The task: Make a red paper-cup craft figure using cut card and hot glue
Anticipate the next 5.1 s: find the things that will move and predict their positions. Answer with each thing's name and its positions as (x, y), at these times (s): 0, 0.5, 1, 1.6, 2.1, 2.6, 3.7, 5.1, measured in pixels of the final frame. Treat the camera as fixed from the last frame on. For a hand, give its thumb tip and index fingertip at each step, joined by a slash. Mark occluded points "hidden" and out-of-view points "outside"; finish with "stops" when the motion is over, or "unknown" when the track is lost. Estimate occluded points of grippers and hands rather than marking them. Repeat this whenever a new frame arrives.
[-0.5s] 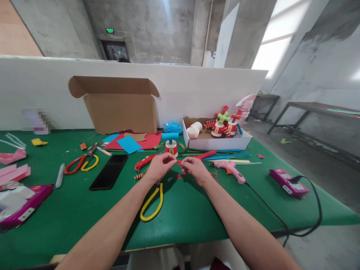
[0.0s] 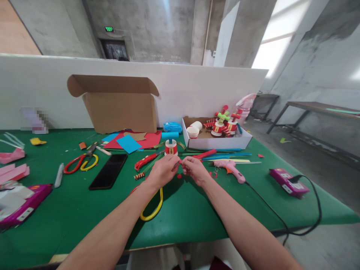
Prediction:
pink hot glue gun: (228, 167) (228, 167) (228, 167) (228, 167) (228, 167) hidden (198, 145) (193, 146)
small red card circle: (180, 161) (178, 159) (179, 161) (180, 165) (181, 165) (183, 166) (169, 154) (170, 156)
left hand: (177, 163)/(179, 164) (178, 160)/(176, 161) (180, 162)/(175, 162) (181, 165)/(180, 163) (178, 163)/(181, 165) (180, 164)/(184, 167) (165, 153)/(170, 156) (167, 154)/(171, 156)

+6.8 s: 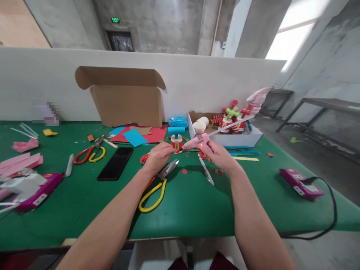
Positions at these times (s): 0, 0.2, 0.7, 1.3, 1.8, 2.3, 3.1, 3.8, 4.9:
pink hot glue gun: (200, 143) (200, 143) (200, 143) (199, 143) (200, 143) (200, 143) (203, 147) (214, 158) (219, 160)
small red card circle: (178, 152) (178, 152) (177, 153) (177, 152) (177, 152) (177, 152) (176, 149) (175, 149) (178, 132)
left hand: (174, 150)/(177, 152) (174, 150)/(177, 152) (174, 150)/(177, 152) (174, 150)/(177, 152) (174, 150)/(177, 152) (174, 150)/(177, 152) (172, 148)/(176, 150) (173, 148)/(176, 149) (178, 134)/(177, 133)
right hand: (202, 146)/(201, 150) (201, 146)/(202, 150) (200, 146)/(201, 150) (200, 146)/(200, 150) (201, 146)/(200, 150) (200, 146)/(200, 150) (200, 152)/(201, 149) (214, 158)/(212, 165) (183, 131)/(184, 126)

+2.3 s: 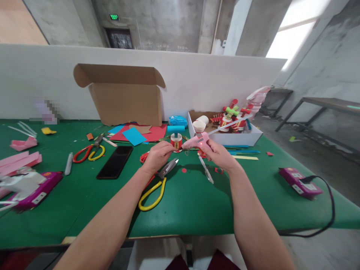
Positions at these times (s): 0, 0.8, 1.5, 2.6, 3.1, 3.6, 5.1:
pink hot glue gun: (200, 142) (203, 145) (214, 156) (218, 159) stops
small red card circle: (177, 151) (176, 148) (174, 147) (178, 128) (178, 129) (180, 129) (183, 129)
left hand: (173, 149)/(177, 151) (172, 147)/(176, 149) (173, 146)/(176, 148) (178, 132)/(177, 132) (175, 132)/(175, 132) (174, 130)/(175, 132) (178, 131)/(178, 133)
right hand: (200, 145)/(200, 148) (200, 151)/(201, 148) (214, 157)/(212, 164) (183, 130)/(184, 125) stops

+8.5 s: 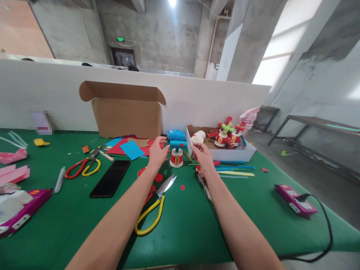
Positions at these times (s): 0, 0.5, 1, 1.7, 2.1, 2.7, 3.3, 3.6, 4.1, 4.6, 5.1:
small red card circle: (182, 187) (182, 187) hidden hidden (183, 167) (182, 169) stops
left hand: (168, 145)/(167, 138) (177, 179)/(179, 184) (180, 188)/(178, 191) (180, 184)/(182, 188) (181, 168)/(180, 168) (184, 170)/(180, 172) (183, 169)/(180, 170) (183, 169)/(183, 164) (183, 173)/(179, 172) stops
right hand: (190, 145)/(192, 145) (201, 155)/(198, 165) (196, 158)/(193, 167) (194, 159)/(193, 168) (186, 165)/(185, 168) (183, 170)/(183, 171) (182, 168)/(183, 170) (183, 173)/(183, 174) (183, 170)/(183, 173) (182, 172)/(183, 173) (183, 171)/(180, 170)

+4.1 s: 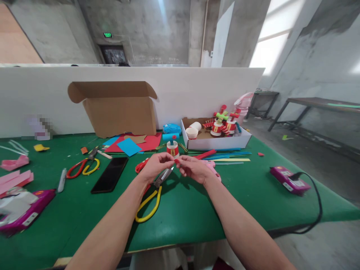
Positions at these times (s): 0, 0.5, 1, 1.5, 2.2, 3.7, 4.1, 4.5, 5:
pink hot glue gun: (210, 167) (210, 167) (210, 167) (210, 167) (210, 167) (210, 167) (206, 166) (202, 154) (188, 156)
right hand: (177, 160)/(178, 163) (177, 163)/(178, 163) (178, 161)/(176, 160) (176, 159)/(178, 161) (179, 155)/(177, 159) (207, 154)/(209, 158) (212, 176)/(212, 173) (208, 160)/(209, 159) (191, 160)/(192, 161)

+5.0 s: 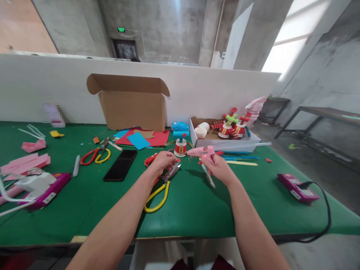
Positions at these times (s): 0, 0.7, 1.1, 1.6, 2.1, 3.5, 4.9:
right hand: (200, 159)/(201, 160) (197, 163)/(199, 168) (197, 162)/(199, 167) (197, 163)/(199, 166) (197, 163)/(199, 165) (197, 162)/(202, 167) (197, 162)/(202, 167)

